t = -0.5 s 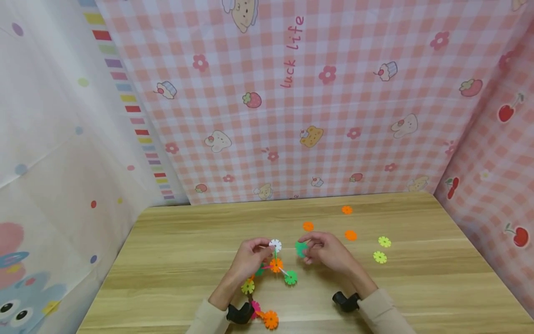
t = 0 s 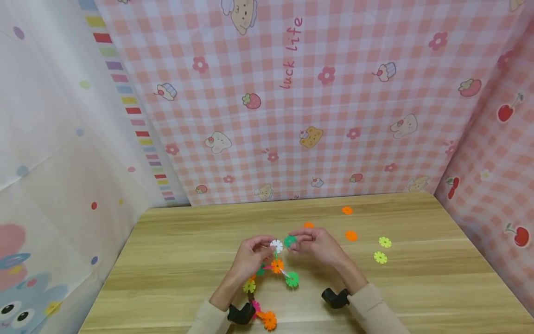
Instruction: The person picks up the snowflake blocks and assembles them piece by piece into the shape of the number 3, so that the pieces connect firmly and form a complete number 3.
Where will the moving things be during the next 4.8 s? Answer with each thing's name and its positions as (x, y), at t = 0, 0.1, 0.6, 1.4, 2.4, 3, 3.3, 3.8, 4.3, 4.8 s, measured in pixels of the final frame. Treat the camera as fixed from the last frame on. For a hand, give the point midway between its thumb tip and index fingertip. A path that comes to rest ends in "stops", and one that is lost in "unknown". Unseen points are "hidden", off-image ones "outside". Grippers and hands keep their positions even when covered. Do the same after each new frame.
dark green snowflake block: (290, 242) (289, 240) (286, 238) (285, 237) (273, 243) (270, 245) (271, 246) hidden hidden hidden
light green snowflake block: (300, 246) (300, 246) (300, 246) (300, 246) (300, 246) (300, 245) (300, 245) (300, 248) (284, 238) (279, 234)
right hand: (289, 237) (289, 236) (283, 235) (280, 235) (298, 236) (297, 242) (298, 242) (298, 244) (284, 232) (280, 229)

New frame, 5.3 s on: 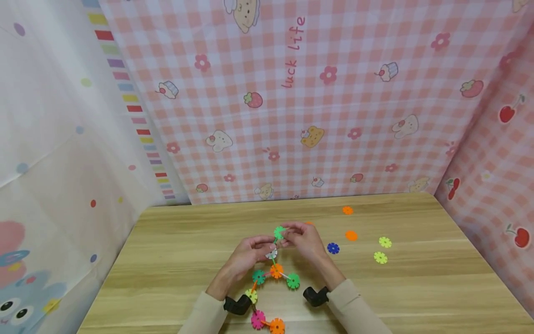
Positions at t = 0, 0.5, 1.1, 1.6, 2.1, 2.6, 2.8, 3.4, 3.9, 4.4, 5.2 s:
dark green snowflake block: (276, 244) (275, 244) (275, 244) (275, 245) (274, 244) (274, 244) (274, 245) hidden hidden (266, 250) (265, 252)
light green snowflake block: (279, 233) (279, 233) (279, 233) (279, 233) (278, 233) (277, 235) (276, 235) (277, 237) (274, 240) (268, 241) (267, 242)
right hand: (280, 226) (280, 227) (280, 227) (280, 227) (279, 228) (278, 229) (278, 230) (277, 233) (303, 225) (323, 239) (326, 240)

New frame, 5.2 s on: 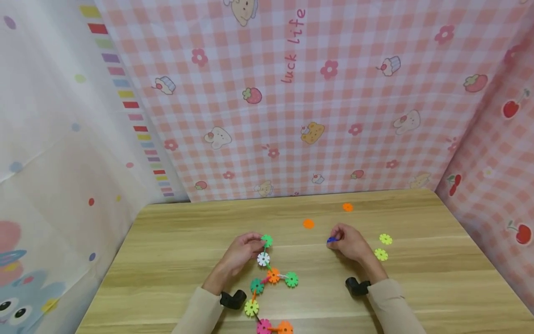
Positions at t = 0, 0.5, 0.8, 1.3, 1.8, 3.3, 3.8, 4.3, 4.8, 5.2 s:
blue snowflake block: (332, 240) (301, 237) (286, 237) (283, 236) (277, 234) (271, 236) stops
right hand: (326, 238) (299, 233) (286, 232) (281, 232) (277, 228) (299, 219) (307, 218) (306, 220) (306, 223) (302, 224)

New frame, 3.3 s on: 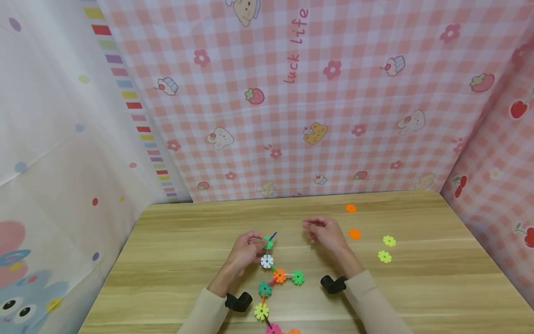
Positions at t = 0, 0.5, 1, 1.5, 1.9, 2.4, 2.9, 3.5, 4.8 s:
orange snowflake block: hidden (311, 224) (311, 223) (312, 225) (306, 229) (283, 229) (280, 230) (280, 230) (280, 234)
right hand: (301, 220) (309, 219) (308, 221) (309, 224) (304, 225) (284, 224) (280, 225) (280, 224) (279, 228)

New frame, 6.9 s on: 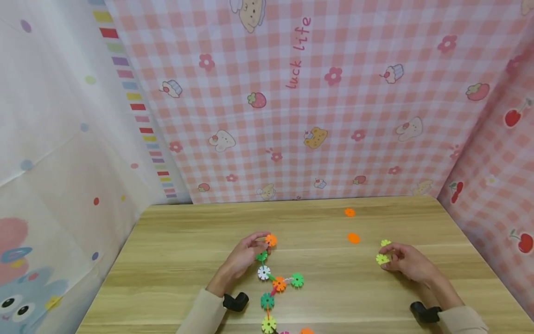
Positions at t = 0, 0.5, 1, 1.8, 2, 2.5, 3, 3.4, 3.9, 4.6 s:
yellow snowflake block: (382, 259) (375, 260) (332, 246) (289, 236) (285, 236) (283, 237) (283, 235) (283, 236) (283, 239) (279, 241)
right hand: (373, 256) (366, 254) (330, 241) (288, 233) (285, 233) (283, 234) (284, 231) (283, 232) (284, 233) (336, 228)

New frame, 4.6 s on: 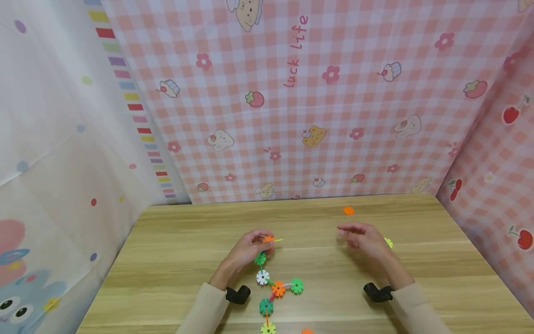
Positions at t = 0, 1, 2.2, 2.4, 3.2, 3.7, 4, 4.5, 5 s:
yellow snowflake block: (390, 242) (386, 242) (322, 233) (308, 232) (288, 235) (287, 235) (287, 234) (287, 236) (280, 239)
right hand: (335, 227) (377, 239) (320, 226) (307, 226) (288, 231) (287, 232) (287, 231) (291, 230) (331, 219)

